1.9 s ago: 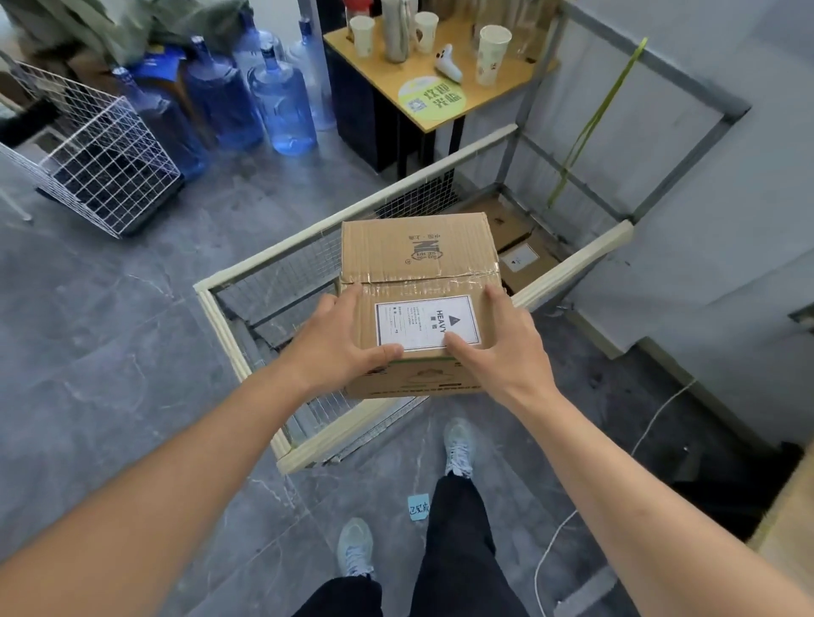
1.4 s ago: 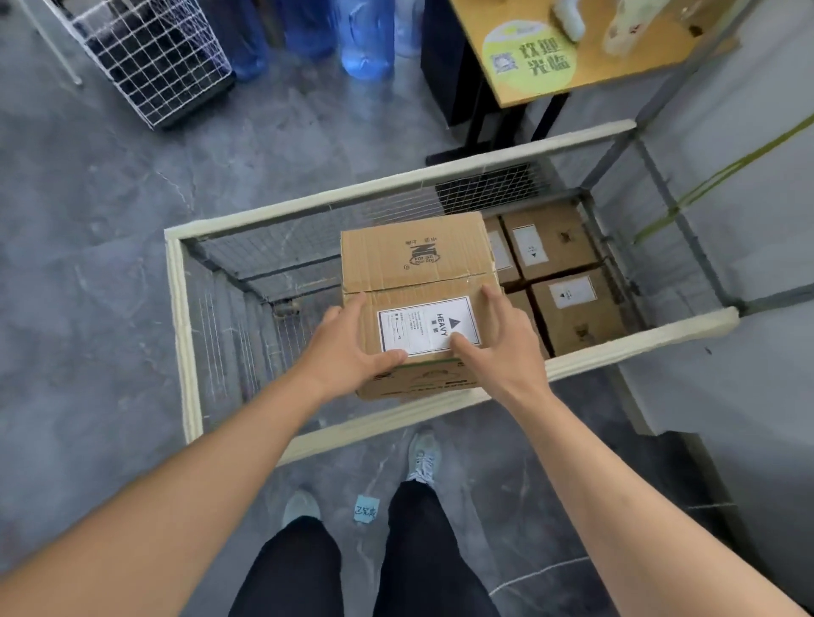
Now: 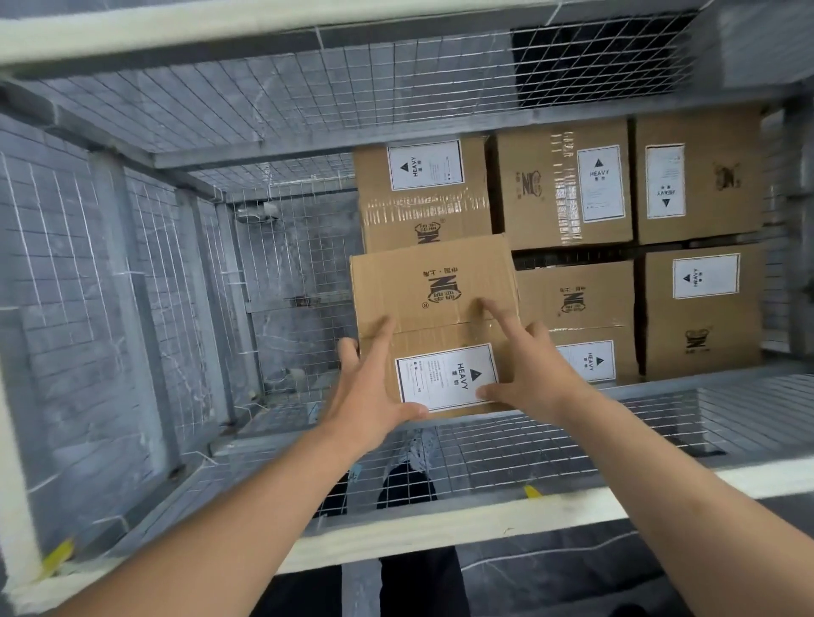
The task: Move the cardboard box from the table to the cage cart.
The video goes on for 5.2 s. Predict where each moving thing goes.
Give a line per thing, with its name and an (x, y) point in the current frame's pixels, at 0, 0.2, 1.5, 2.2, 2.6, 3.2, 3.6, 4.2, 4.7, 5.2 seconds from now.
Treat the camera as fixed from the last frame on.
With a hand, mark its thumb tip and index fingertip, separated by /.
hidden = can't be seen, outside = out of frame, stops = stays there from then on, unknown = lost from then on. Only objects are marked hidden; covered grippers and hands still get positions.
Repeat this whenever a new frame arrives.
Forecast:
cardboard box with HEAVY label: (438, 326) (436, 336) (440, 346) stops
left hand: (429, 412)/(386, 310) (428, 420)/(395, 312) (409, 351)/(421, 310) (514, 417)/(506, 298) unknown
right hand: (481, 393)/(486, 297) (476, 400)/(485, 299) (476, 347)/(468, 308) (617, 425)/(610, 363) unknown

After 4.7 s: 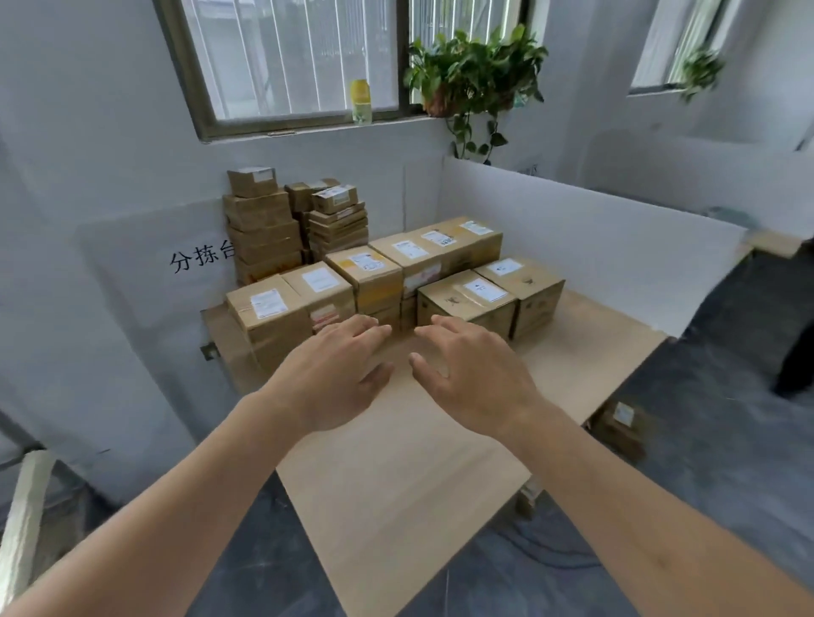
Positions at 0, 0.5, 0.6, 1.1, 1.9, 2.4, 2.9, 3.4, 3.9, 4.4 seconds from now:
cardboard box with HEAVY label: (466, 304) (466, 304) (466, 304) (466, 304) (466, 304) (466, 304) (458, 322) (461, 330) (456, 312) (466, 303)
left hand: (396, 358)/(396, 314) (497, 322)/(496, 296) (502, 313)/(502, 289) (524, 288)/(516, 278) (529, 283)/(512, 274) (483, 300)/(469, 296) (481, 320)/(462, 317) (485, 325)/(455, 317) (485, 308)/(446, 294) (525, 309)/(471, 294)
right hand: (410, 351)/(417, 323) (517, 313)/(521, 299) (521, 306)/(525, 294) (542, 283)/(541, 273) (546, 279)/(536, 272) (503, 291)/(495, 287) (502, 311)/(491, 304) (501, 312)/(494, 297) (499, 299)/(496, 278) (531, 293)/(519, 262)

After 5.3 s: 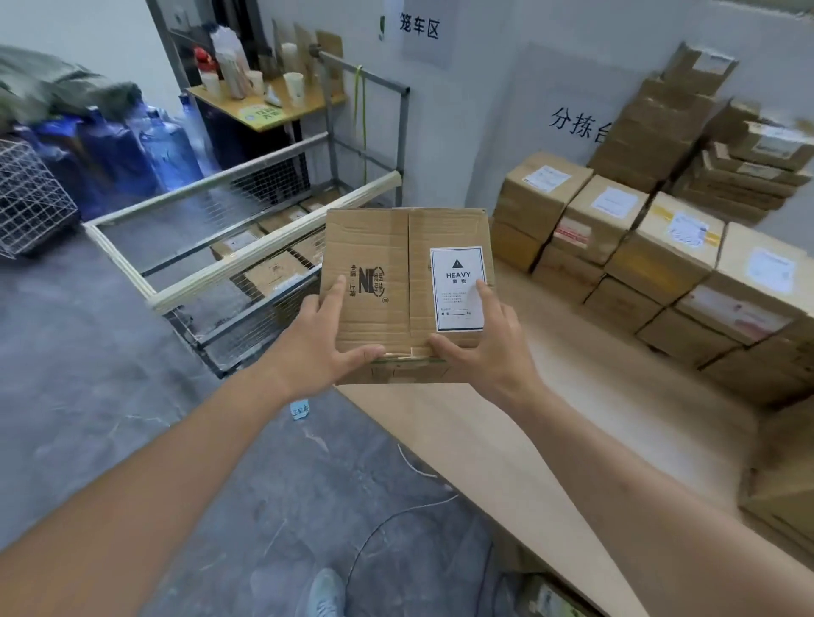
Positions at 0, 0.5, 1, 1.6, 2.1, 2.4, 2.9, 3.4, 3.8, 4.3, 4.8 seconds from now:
cardboard box with HEAVY label: (407, 289) (250, 247) (176, 208) (133, 184) (136, 183) (160, 191) (181, 232) (192, 269) (193, 276) (197, 281) (197, 283)
left hand: (386, 347)/(340, 272) (213, 290)/(174, 238) (156, 234)/(107, 201) (111, 197)/(72, 176) (111, 183)/(87, 175) (144, 185)/(118, 186) (172, 223)/(146, 227) (183, 262)/(163, 266) (187, 278)/(165, 277) (194, 289)/(170, 280) (196, 288)/(188, 280)
right hand: (433, 335)/(483, 277) (264, 274)/(311, 221) (196, 215)/(225, 175) (143, 183)/(169, 157) (141, 174)/(165, 158) (169, 179)/(186, 169) (192, 215)/(202, 212) (203, 255)/(209, 251) (205, 269)/(208, 260) (216, 278)/(208, 266) (220, 282)/(206, 273)

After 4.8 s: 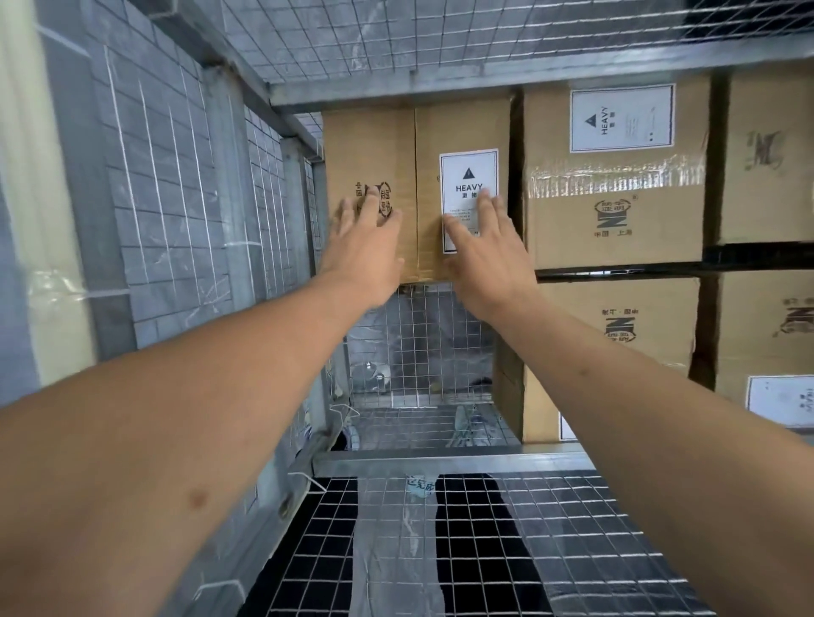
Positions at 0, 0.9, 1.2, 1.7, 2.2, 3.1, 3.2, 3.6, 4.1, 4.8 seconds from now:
cardboard box with HEAVY label: (417, 191) (422, 210) stops

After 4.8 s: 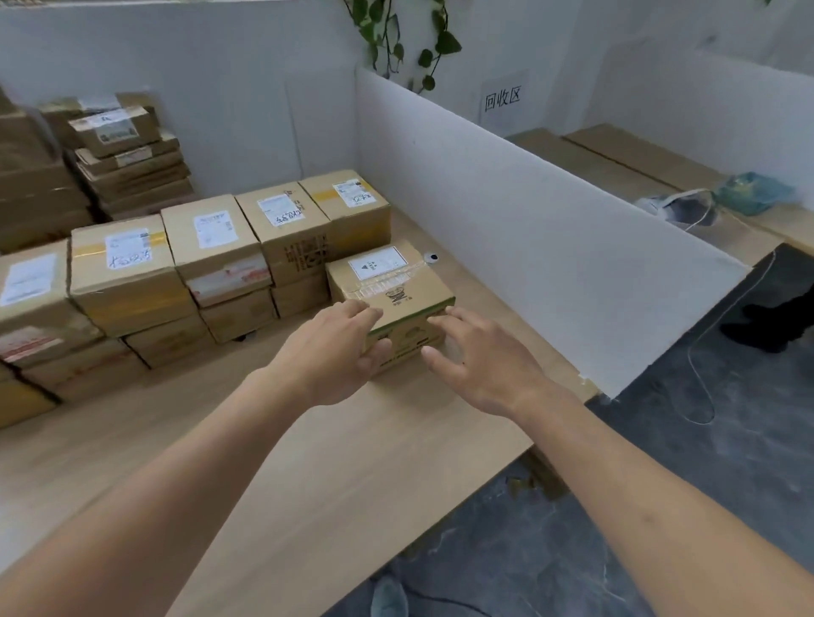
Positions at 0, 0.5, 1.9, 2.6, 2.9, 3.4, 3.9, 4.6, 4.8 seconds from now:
cardboard box with HEAVY label: (390, 295) (390, 295) (381, 310) (332, 285) (274, 325) (111, 488) outside outside outside
left hand: (389, 338)/(379, 305) (386, 290)/(376, 274) (400, 317)/(365, 293) (386, 300)/(316, 273) (331, 353)/(236, 338) (138, 592)/outside outside unknown
right hand: (425, 345)/(432, 315) (421, 285)/(423, 270) (430, 294)/(432, 266) (412, 263)/(404, 218) (359, 304)/(343, 251) (186, 479)/(156, 398) outside outside outside

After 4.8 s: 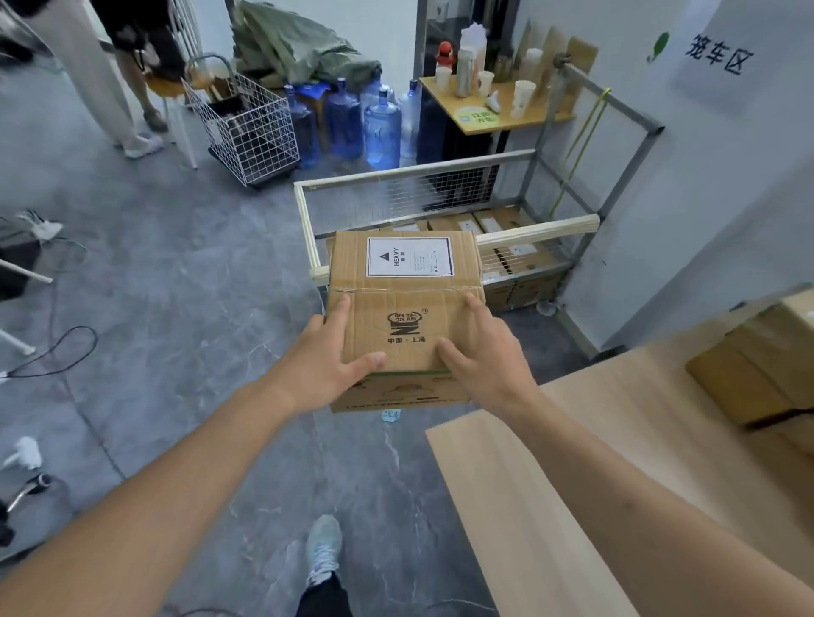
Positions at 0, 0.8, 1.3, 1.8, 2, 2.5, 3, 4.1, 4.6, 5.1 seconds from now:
cardboard box with HEAVY label: (404, 313) (354, 203) (355, 175) (348, 179) (352, 187) (359, 237) (363, 251) (369, 285) stops
left hand: (385, 353)/(344, 291) (336, 224)/(321, 193) (344, 190)/(323, 170) (340, 186)/(325, 182) (345, 193)/(330, 191) (356, 238)/(345, 240) (356, 269)/(345, 253) (362, 300)/(350, 275) (352, 300)/(355, 279) (363, 280)/(362, 273)
right hand: (441, 335)/(472, 288) (374, 218)/(403, 193) (371, 183)/(394, 167) (362, 181)/(381, 168) (365, 187)/(382, 176) (370, 233)/(380, 231) (379, 261)/(378, 247) (386, 290)/(383, 275) (389, 287)/(382, 278) (382, 281)/(380, 276)

